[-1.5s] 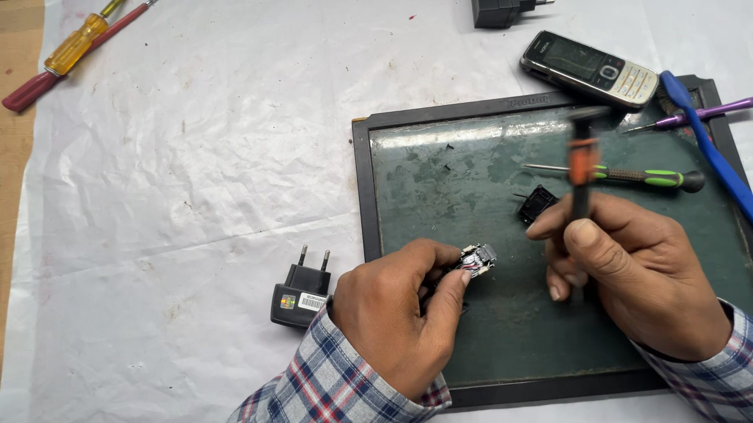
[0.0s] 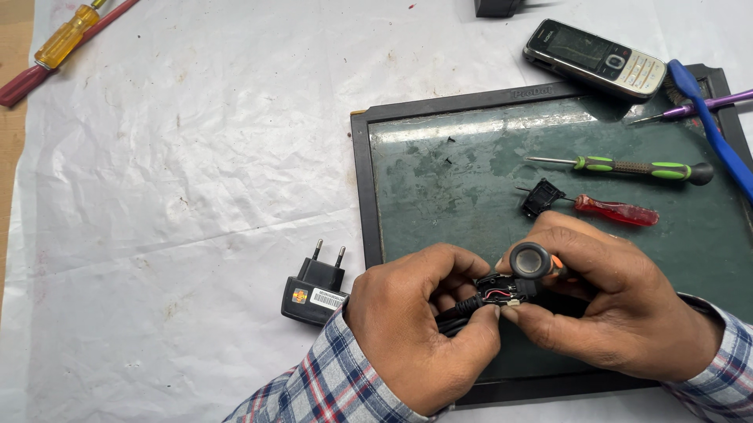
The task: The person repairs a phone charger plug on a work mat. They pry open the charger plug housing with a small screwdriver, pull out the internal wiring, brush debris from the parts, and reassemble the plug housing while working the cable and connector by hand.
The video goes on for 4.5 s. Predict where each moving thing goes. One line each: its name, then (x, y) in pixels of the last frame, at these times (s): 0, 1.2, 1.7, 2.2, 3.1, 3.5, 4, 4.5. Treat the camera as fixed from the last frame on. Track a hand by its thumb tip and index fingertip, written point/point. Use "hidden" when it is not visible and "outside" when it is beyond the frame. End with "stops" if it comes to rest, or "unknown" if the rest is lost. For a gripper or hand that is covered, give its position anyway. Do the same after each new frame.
orange and black screwdriver: (551, 268) (561, 264) (564, 260) (552, 258) (540, 260) (541, 260) (544, 257) (552, 261)
opened charger connector with cable: (500, 290) (503, 285) (496, 285) (483, 286) (479, 292) (478, 291) (482, 286) (493, 281)
left hand: (490, 318)/(479, 281) (488, 311)/(479, 281) (500, 311)/(483, 274) (495, 311)/(482, 277) (485, 318)/(479, 276) (484, 313)/(480, 280) (489, 310)/(481, 265) (500, 312)/(476, 245)
right hand: (513, 322)/(507, 285) (526, 312)/(515, 269) (528, 297)/(501, 264) (527, 296)/(504, 270) (520, 303)/(495, 271) (518, 304)/(496, 271) (520, 304)/(499, 269) (526, 289)/(541, 296)

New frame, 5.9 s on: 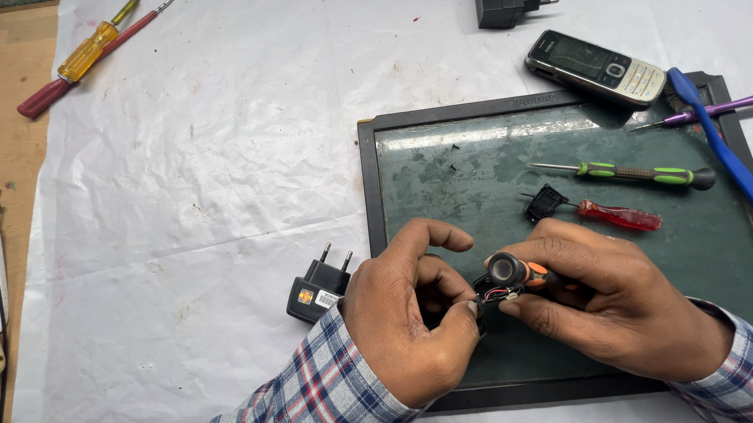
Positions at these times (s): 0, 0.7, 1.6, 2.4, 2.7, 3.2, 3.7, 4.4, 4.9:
orange and black screwdriver: (541, 277) (546, 270) (551, 268) (553, 265) (557, 260) (556, 264) (557, 266) (548, 268) (550, 273)
opened charger connector with cable: (495, 289) (505, 290) (508, 287) (509, 285) (510, 281) (508, 281) (507, 282) (505, 284) (503, 287)
left hand: (459, 312)/(457, 249) (478, 316)/(473, 260) (475, 304)/(475, 248) (479, 301)/(476, 246) (471, 302)/(472, 241) (471, 301)/(463, 243) (473, 300)/(462, 243) (471, 298)/(464, 245) (481, 301)/(469, 239)
right hand: (518, 317)/(496, 272) (525, 313)/(502, 276) (522, 316)/(527, 289) (526, 312)/(521, 290) (529, 302)/(514, 266) (525, 306)/(524, 288) (524, 307)/(514, 275) (519, 310)/(510, 281) (523, 306)/(506, 265)

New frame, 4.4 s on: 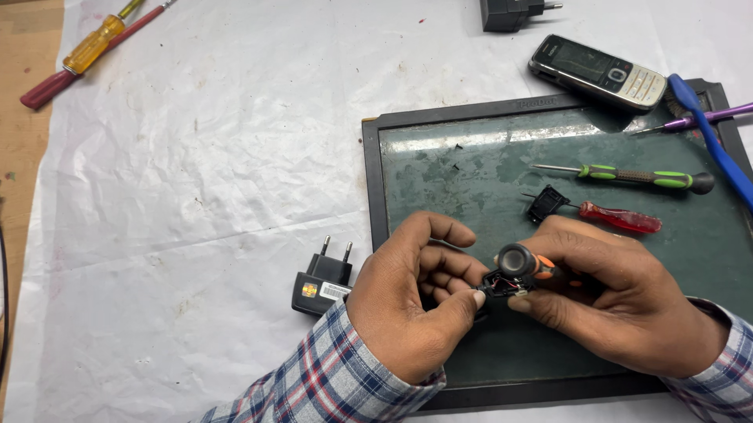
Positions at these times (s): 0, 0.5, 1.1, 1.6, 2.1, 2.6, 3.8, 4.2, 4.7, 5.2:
left hand: (471, 297)/(465, 245) (481, 300)/(470, 239) (485, 293)/(474, 244) (485, 297)/(474, 242) (484, 293)/(476, 238) (479, 295)/(476, 238) (478, 298)/(470, 251) (485, 302)/(475, 252) (488, 311)/(484, 265) (487, 301)/(478, 250)
right hand: (518, 310)/(510, 281) (521, 307)/(506, 265) (521, 312)/(502, 273) (527, 312)/(506, 269) (532, 309)/(508, 265) (529, 308)/(504, 258) (534, 310)/(503, 264) (548, 301)/(528, 287) (547, 301)/(536, 295) (536, 312)/(504, 265)

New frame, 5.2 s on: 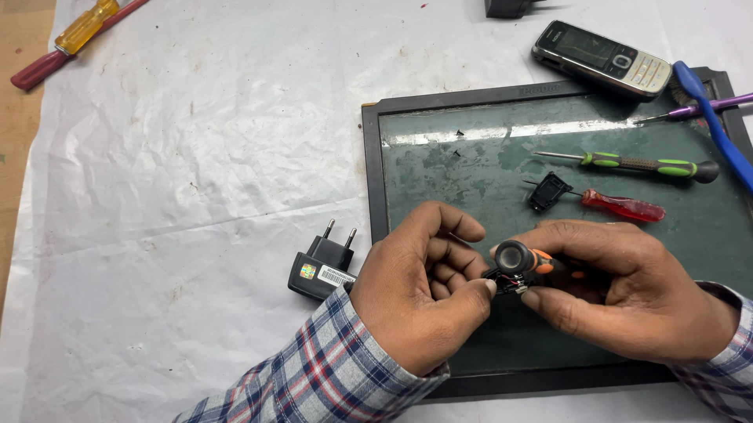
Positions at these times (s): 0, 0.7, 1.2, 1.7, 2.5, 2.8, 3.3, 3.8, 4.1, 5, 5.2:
orange and black screwdriver: (546, 264) (548, 261) (548, 260) (545, 258) (545, 256) (547, 259) (549, 257) (553, 250) (561, 228) (556, 225) (555, 226)
opened charger connector with cable: (508, 282) (506, 277) (510, 279) (507, 277) (509, 278) (510, 279) (510, 275) (510, 264) (509, 257) (504, 255) (502, 256)
left hand: (486, 290)/(478, 240) (478, 286)/(470, 238) (481, 289)/(474, 239) (475, 292)/(471, 237) (478, 290)/(471, 234) (480, 289)/(471, 237) (484, 283)/(476, 233) (486, 286)/(478, 233) (486, 278)/(477, 230) (475, 270)/(471, 228) (474, 273)/(471, 228)
right hand: (535, 303)/(504, 256) (539, 299)/(507, 258) (549, 297)/(509, 252) (540, 297)/(512, 262) (538, 296)/(510, 258) (544, 299)/(514, 263) (535, 298)/(506, 258) (544, 280)/(520, 249) (563, 253)/(515, 239) stops

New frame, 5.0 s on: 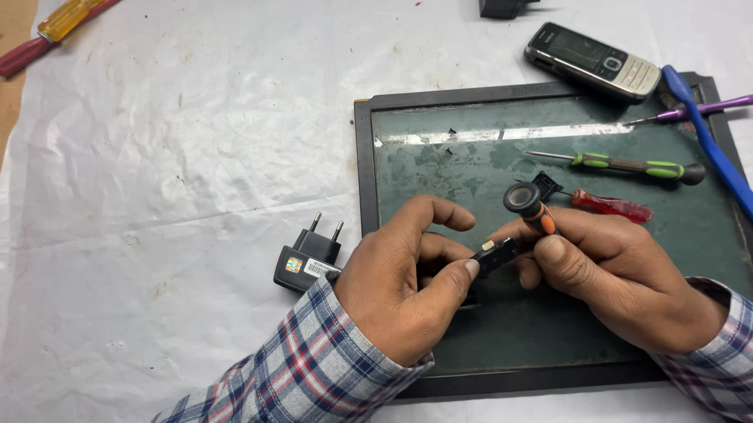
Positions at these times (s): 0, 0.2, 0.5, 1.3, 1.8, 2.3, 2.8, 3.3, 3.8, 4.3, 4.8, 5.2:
orange and black screwdriver: (546, 226) (545, 226) (544, 228) (546, 225) (541, 231) (542, 229) (542, 229) (543, 231) (542, 234) (541, 233) (543, 244) (628, 176)
left hand: (466, 269)/(462, 228) (465, 272)/(462, 227) (466, 271)/(464, 228) (463, 260)/(465, 223) (458, 266)/(459, 227) (455, 264)/(458, 228) (461, 259)/(461, 218) (475, 268)/(466, 218) (476, 282)/(465, 220) (477, 295)/(469, 234) (477, 293)/(474, 260) (474, 285)/(471, 248)
right hand: (548, 248)/(502, 239) (547, 252)/(503, 241) (545, 252)/(497, 245) (550, 248)/(506, 233) (534, 258)/(505, 237) (530, 257)/(505, 234) (543, 258)/(514, 239) (543, 257)/(513, 239) (540, 260)/(508, 240) (536, 258)/(508, 238) (536, 280)/(509, 236) (627, 184)/(571, 201)

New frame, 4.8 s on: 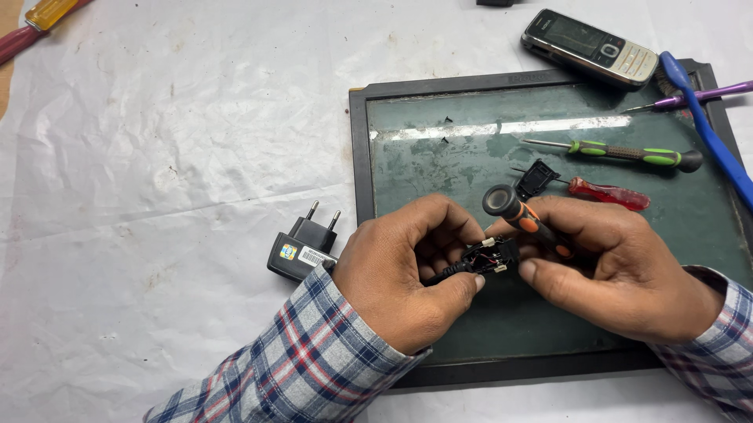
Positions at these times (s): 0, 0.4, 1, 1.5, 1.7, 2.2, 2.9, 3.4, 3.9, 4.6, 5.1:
orange and black screwdriver: (540, 231) (626, 161) (641, 182) (606, 242) (604, 247) (605, 248) (533, 255) (474, 257) (474, 257) (471, 240) (559, 137)
opened charger connector with cable: (491, 256) (485, 246) (470, 230) (466, 217) (467, 220) (467, 220) (457, 219) (460, 212) (428, 167) (443, 196) (453, 232)
blue toothbrush: (707, 130) (707, 130) (707, 130) (707, 130) (707, 130) (707, 130) (707, 130) (668, 76) outside (547, 271) (630, 175)
green and black screwdriver: (625, 153) (625, 153) (625, 153) (625, 153) (625, 153) (625, 153) (625, 153) (625, 153) (625, 153) (625, 153) (598, 132)
left hand: (474, 283)/(471, 250) (471, 274)/(468, 237) (469, 246)/(453, 227) (462, 235)/(438, 226) (460, 240)/(442, 230) (465, 241)/(444, 232) (447, 252)/(438, 205) (442, 238)/(437, 212) (420, 193)/(410, 175) (430, 216)/(422, 197) (439, 249)/(422, 245)
right hand: (534, 271)/(506, 227) (624, 171)/(569, 190) (606, 194)/(586, 198) (531, 250)/(527, 233) (535, 254)/(532, 242) (536, 252)/(536, 241) (508, 236)/(478, 198) (677, 91)/(691, 60) (715, 80)/(734, 57) (479, 291)/(523, 278) (571, 191)/(598, 172)

